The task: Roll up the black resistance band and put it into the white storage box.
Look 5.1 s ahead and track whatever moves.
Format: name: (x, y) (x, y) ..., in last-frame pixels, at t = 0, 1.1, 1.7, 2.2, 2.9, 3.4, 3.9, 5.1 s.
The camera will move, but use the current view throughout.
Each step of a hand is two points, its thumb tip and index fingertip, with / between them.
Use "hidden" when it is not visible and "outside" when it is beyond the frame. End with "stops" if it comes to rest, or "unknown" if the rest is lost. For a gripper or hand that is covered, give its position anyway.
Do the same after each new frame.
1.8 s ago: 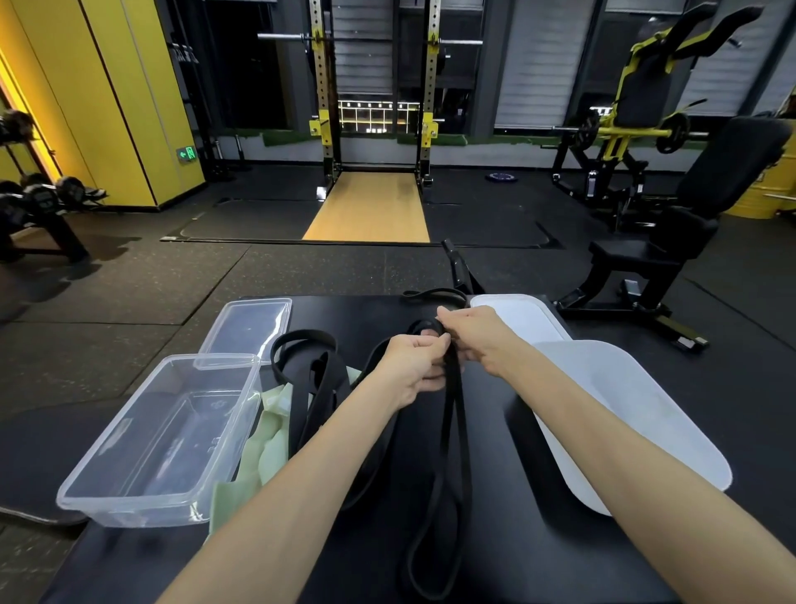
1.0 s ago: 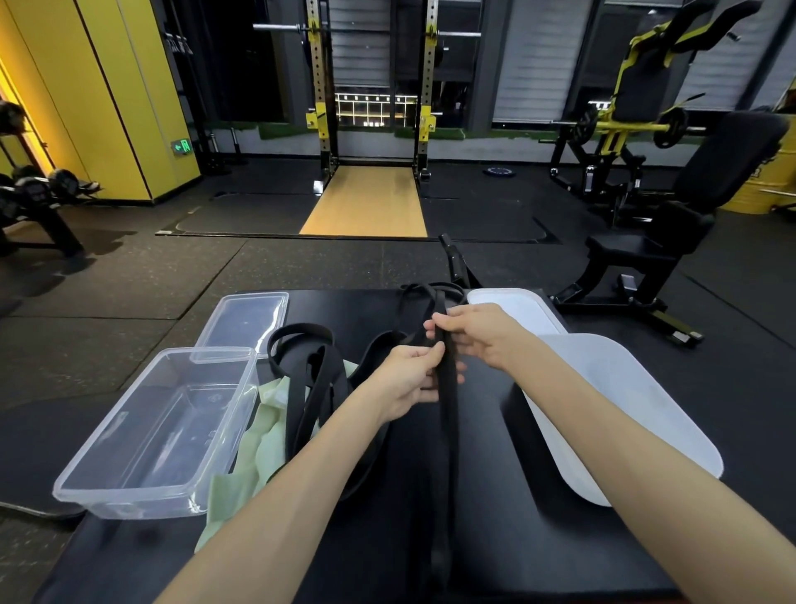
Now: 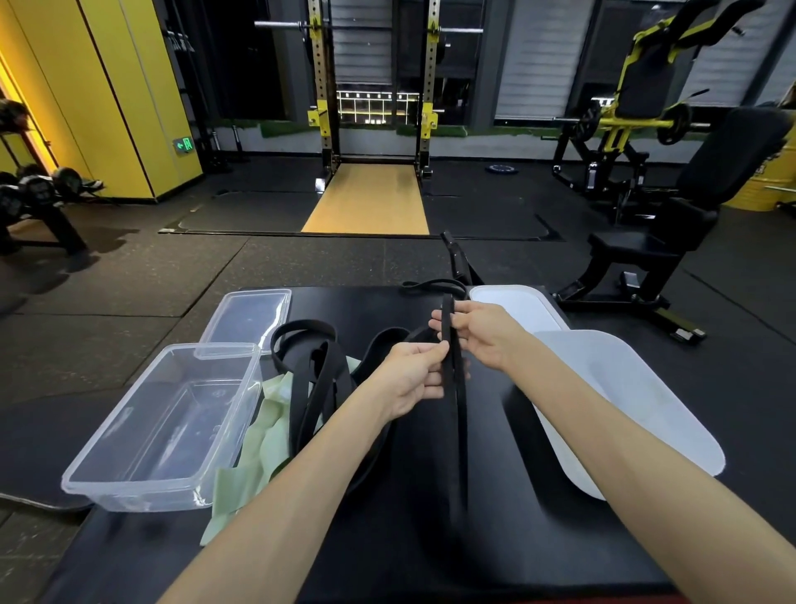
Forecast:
thin black resistance band: (453, 355) (445, 350) (444, 359) (447, 364) (434, 377) (452, 390) (465, 400) (449, 391)
left hand: (448, 345)/(465, 354) (448, 364)/(461, 371) (448, 375)/(460, 379) (450, 387)/(467, 390) (449, 430)/(455, 423) (449, 470)/(448, 461) (447, 498)/(439, 451) (440, 499)/(444, 493)
right hand: (448, 324)/(437, 310) (444, 320)/(439, 321) (439, 331)/(447, 323) (444, 325)/(444, 323) (442, 394)/(441, 393) (448, 509)/(458, 505) (471, 510)/(461, 497) (479, 513)/(467, 503)

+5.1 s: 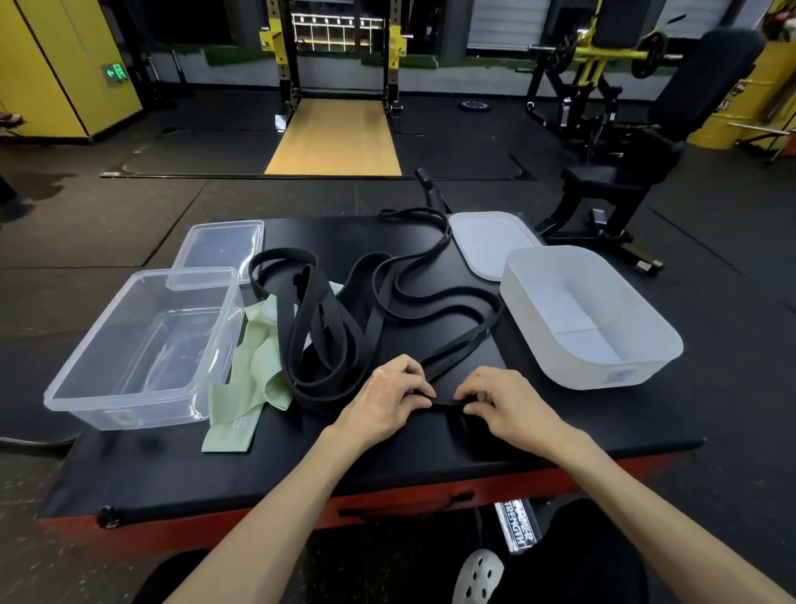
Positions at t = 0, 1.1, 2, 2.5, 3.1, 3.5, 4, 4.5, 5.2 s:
left hand: (429, 400)/(433, 394) (430, 407)/(438, 402) (433, 411)/(437, 401) (431, 411)/(429, 399) (429, 412)/(430, 399) (436, 417)/(431, 404) (435, 415)/(431, 403) (432, 413)/(431, 402) (415, 407)/(429, 405)
right hand: (465, 408)/(455, 400) (458, 407)/(444, 402) (436, 417)/(439, 410) (440, 417)/(447, 401) (447, 410)/(433, 400) (456, 404)/(430, 395) (434, 416)/(430, 393) (435, 416)/(436, 395) (442, 417)/(432, 404)

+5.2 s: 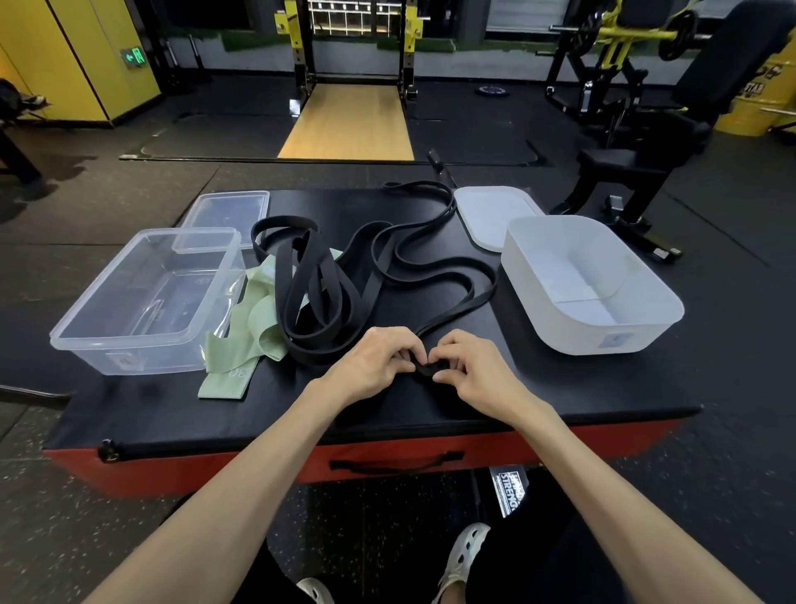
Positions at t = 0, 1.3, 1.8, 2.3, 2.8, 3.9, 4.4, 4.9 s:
left hand: (408, 366)/(422, 364) (424, 363)/(423, 350) (422, 360)/(420, 347) (410, 356)/(408, 342) (410, 357)/(409, 343) (414, 350)/(406, 338) (413, 365)/(411, 347) (414, 357)/(427, 333)
right hand: (434, 377)/(425, 364) (437, 340)/(423, 334) (445, 333)/(434, 326) (444, 331)/(434, 328) (449, 325)/(436, 326) (435, 350)/(431, 345) (426, 351)/(427, 350) (429, 350)/(426, 341)

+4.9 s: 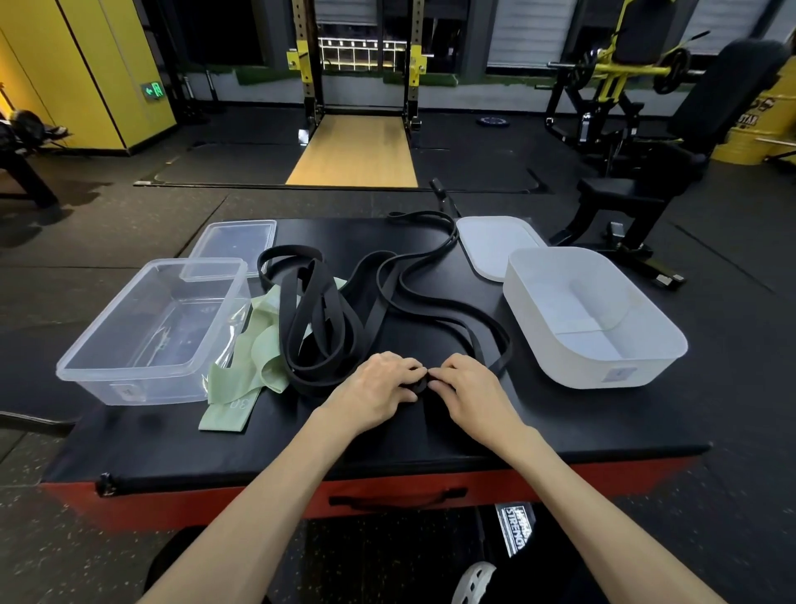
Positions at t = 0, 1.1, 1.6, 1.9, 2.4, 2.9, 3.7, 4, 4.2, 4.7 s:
left hand: (416, 389)/(429, 364) (418, 395)/(414, 366) (419, 391)/(425, 370) (427, 391)/(418, 372) (434, 390)/(417, 372) (425, 392)/(436, 370) (435, 392)/(414, 381) (414, 405)/(433, 361) (418, 404)/(434, 372) (435, 395)/(420, 369)
right hand: (431, 383)/(428, 372) (431, 393)/(429, 380) (435, 391)/(431, 376) (442, 397)/(441, 386) (444, 400)/(429, 381) (440, 397)/(430, 382) (441, 391)/(438, 380) (442, 396)/(435, 381) (440, 395)/(434, 378) (454, 396)/(440, 376)

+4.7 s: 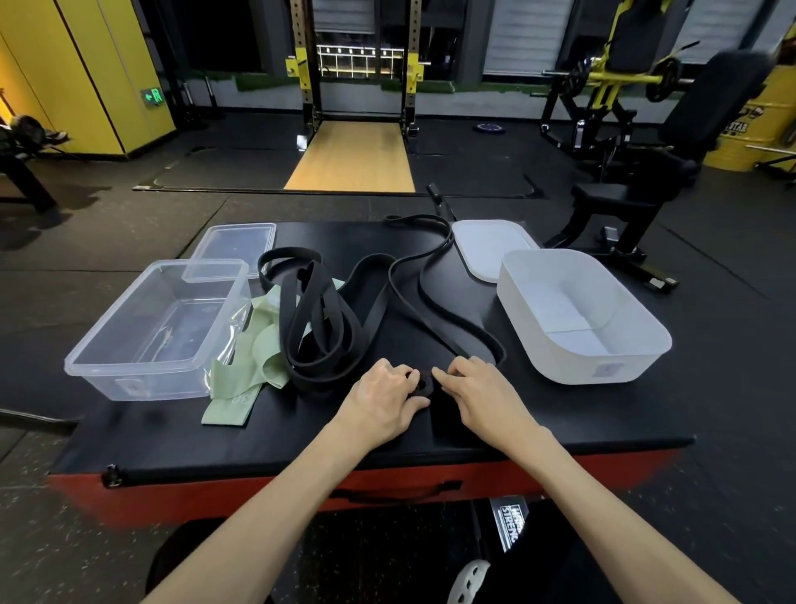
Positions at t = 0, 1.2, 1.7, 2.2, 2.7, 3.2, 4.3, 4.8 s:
thin black resistance band: (439, 309) (449, 310) (463, 308) (464, 307) (465, 306) (464, 304) stops
left hand: (430, 390)/(416, 365) (432, 396)/(424, 371) (433, 409)/(411, 397) (425, 403)/(434, 374) (438, 398)/(423, 376) (439, 393)/(411, 390) (438, 408)/(415, 402) (437, 407)/(413, 397)
right hand: (449, 392)/(436, 373) (444, 395)/(435, 378) (454, 405)/(440, 381) (456, 407)/(436, 385) (449, 393)/(443, 378) (449, 390)/(438, 374) (448, 383)/(437, 373) (456, 394)/(438, 371)

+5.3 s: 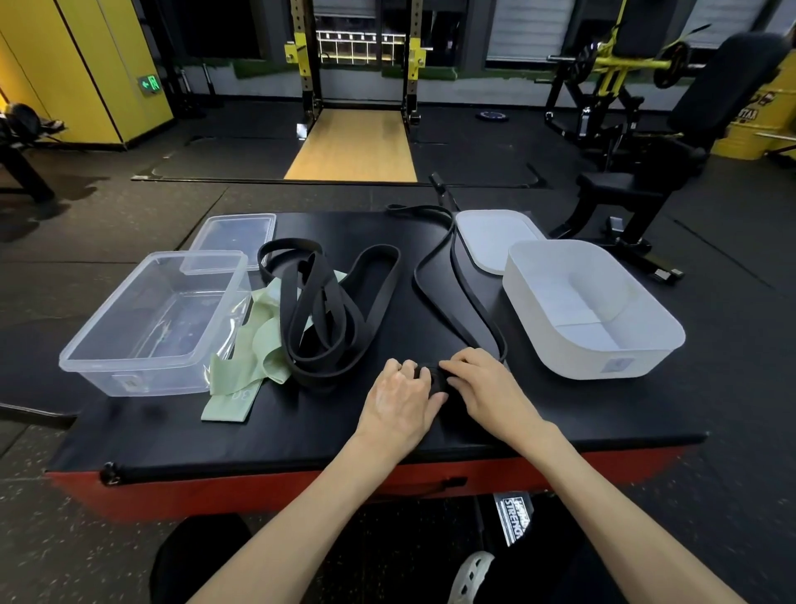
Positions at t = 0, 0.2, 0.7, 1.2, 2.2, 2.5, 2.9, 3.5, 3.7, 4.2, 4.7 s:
left hand: (449, 383)/(425, 365) (447, 388)/(424, 372) (442, 394)/(436, 366) (449, 382)/(433, 359) (438, 394)/(435, 363) (444, 392)/(433, 361) (449, 384)/(430, 359) (455, 418)/(421, 405) (462, 394)/(431, 369) (449, 400)/(445, 365) (461, 394)/(439, 363)
right hand: (452, 379)/(441, 364) (451, 383)/(441, 371) (445, 383)/(439, 377) (457, 380)/(448, 367) (462, 392)/(451, 368) (468, 388)/(458, 371) (464, 391)/(471, 389) (469, 391)/(454, 363) (476, 401)/(452, 368) (462, 385)/(451, 365) (471, 388)/(457, 363)

